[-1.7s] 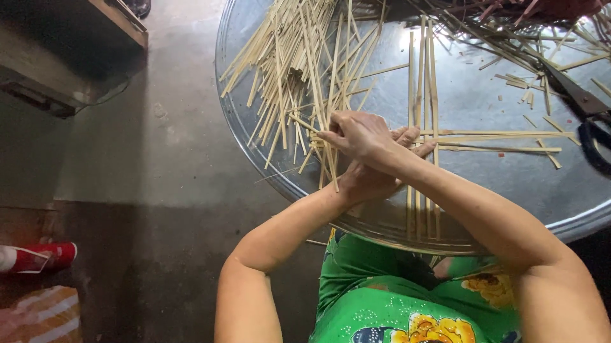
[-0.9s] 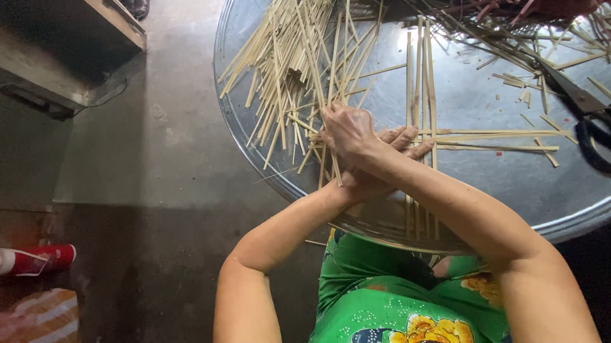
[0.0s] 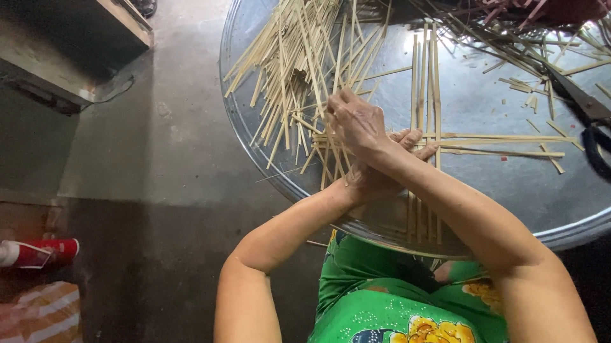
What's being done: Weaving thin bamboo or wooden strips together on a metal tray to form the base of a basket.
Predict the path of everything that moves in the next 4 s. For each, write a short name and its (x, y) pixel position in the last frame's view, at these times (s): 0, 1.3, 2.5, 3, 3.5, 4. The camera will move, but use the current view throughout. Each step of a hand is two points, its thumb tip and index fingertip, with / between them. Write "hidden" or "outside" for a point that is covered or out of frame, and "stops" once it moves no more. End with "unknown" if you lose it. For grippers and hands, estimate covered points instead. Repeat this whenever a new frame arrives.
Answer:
thin bamboo strip: (317, 71) (474, 18) (379, 55) (377, 83) (388, 96) (354, 108)
left hand: (420, 175)/(434, 150) (432, 172)/(448, 147) (426, 80)/(412, 77) (422, 71)/(406, 60) (420, 54)/(415, 42) (439, 68)/(439, 67)
right hand: (330, 117)/(332, 113) (494, 92)/(477, 87) (442, 143)/(440, 141) (444, 142)/(443, 142) stops

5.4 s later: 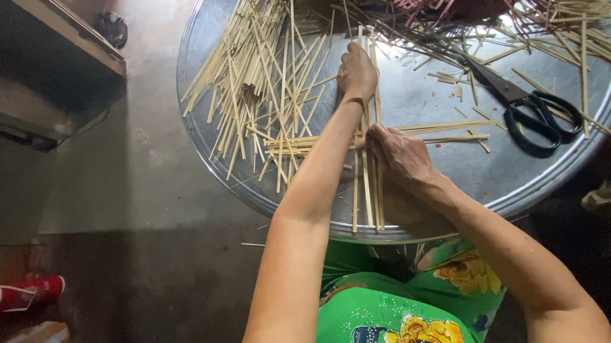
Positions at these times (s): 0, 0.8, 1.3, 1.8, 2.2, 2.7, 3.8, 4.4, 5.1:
thin bamboo strip: hidden (331, 108) (334, 108) (310, 82) (320, 11) (378, 92) (379, 116) (376, 117) (369, 117)
left hand: (360, 68)/(358, 56) (371, 66)/(369, 57) (379, 109)/(375, 99) (370, 115)/(363, 102) (368, 111)/(362, 106) (368, 111)/(361, 106) (368, 112)/(365, 107) (359, 106)/(354, 90) (362, 190)/(366, 177)
right hand: (369, 141)/(377, 141) (370, 140)/(374, 140) (375, 139)/(371, 137) (374, 136)/(370, 137) (391, 118)/(377, 119) (401, 93)/(397, 95) (395, 113)/(388, 111) (363, 156)/(371, 121) (360, 155)/(369, 120)

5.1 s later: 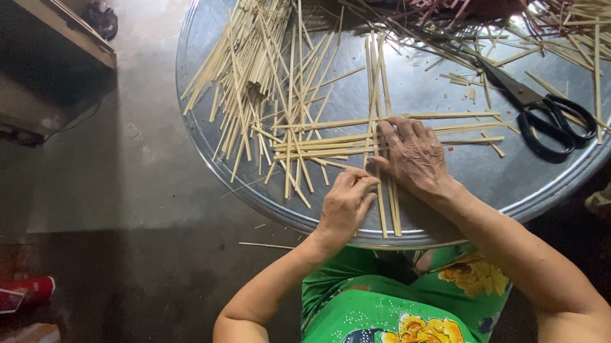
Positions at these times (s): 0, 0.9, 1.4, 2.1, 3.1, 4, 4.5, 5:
left hand: (374, 194)/(379, 182) (374, 197)/(377, 186) (372, 145)/(368, 125) (378, 141)/(375, 121) (375, 141)/(373, 118) (371, 132)/(373, 120) (373, 92)/(374, 77) (371, 63)/(356, 47)
right hand: (372, 158)/(381, 123) (372, 158)/(382, 122) (385, 147)/(395, 114) (386, 151)/(393, 117) (388, 150)/(404, 101) (401, 123)/(399, 118) (390, 130)/(392, 118) (387, 129)/(373, 124)

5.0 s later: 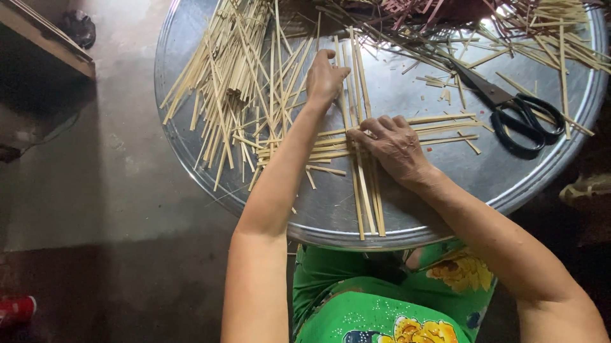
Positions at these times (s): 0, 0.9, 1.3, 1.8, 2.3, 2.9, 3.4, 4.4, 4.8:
thin bamboo strip: (365, 128) (368, 128) (368, 126) (452, 15) (464, 67) (425, 94) (427, 80) (371, 123) (362, 125)
left hand: (348, 69)/(333, 54) (360, 119)/(359, 114) (361, 119)/(356, 119) (358, 120)/(356, 118) (357, 118)/(357, 115) (358, 116)/(357, 113) (359, 117)/(357, 117) (359, 119)/(355, 115) (351, 111)/(352, 97)
right hand: (366, 134)/(352, 130) (363, 139)/(363, 138) (377, 122)/(381, 118) (463, 21)/(459, 28) (386, 87)/(369, 115) (398, 95)/(400, 94) (391, 72)/(388, 70) (380, 120)/(377, 118) (360, 156)/(369, 125)

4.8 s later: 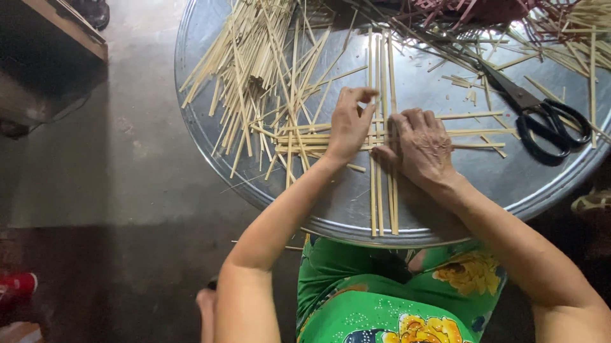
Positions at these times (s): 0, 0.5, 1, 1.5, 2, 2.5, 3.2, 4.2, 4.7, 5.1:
left hand: (376, 106)/(378, 92) (373, 134)/(376, 123) (374, 136)/(377, 127) (374, 132)/(378, 124) (378, 136)/(385, 131) (376, 135)/(386, 129) (376, 135)/(391, 123) (370, 134)/(389, 122) (363, 148)/(365, 145) (377, 175)/(376, 159)
right hand: (381, 152)/(393, 122) (380, 153)/(393, 126) (379, 151)/(392, 130) (381, 151)/(396, 120) (377, 151)/(392, 121) (378, 151)/(391, 119) (387, 141)/(400, 115) (390, 172)/(400, 147) (389, 149)/(390, 127) (381, 156)/(383, 130)

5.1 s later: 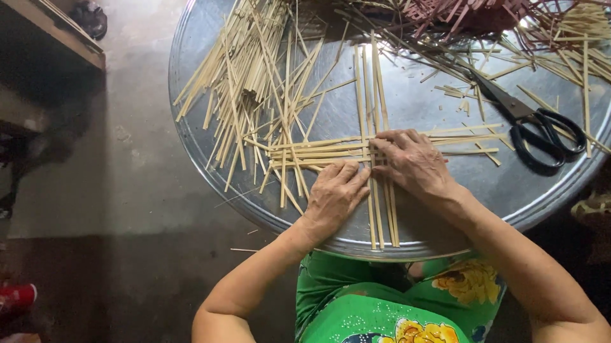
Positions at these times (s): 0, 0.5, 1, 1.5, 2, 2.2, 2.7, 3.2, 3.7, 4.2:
thin bamboo strip: hidden hidden hidden hidden hidden hidden (206, 80) (280, 82) (389, 111) (386, 105)
left hand: (370, 189)/(369, 172) (311, 140)/(302, 127) (256, 84)/(255, 54) (230, 87)/(226, 68) (228, 79)/(214, 50) (244, 109)/(231, 104) (208, 99)/(209, 105) (283, 147)/(289, 142) (331, 118)/(340, 122) (325, 97)/(336, 100)
right hand: (374, 169)/(376, 143) (372, 167)/(371, 141) (376, 167)/(370, 143) (377, 165)/(369, 143) (378, 165)/(368, 143) (379, 164)/(369, 143) (378, 163)/(368, 143) (380, 161)/(373, 141) (428, 125)/(428, 113) (440, 115)/(436, 114)

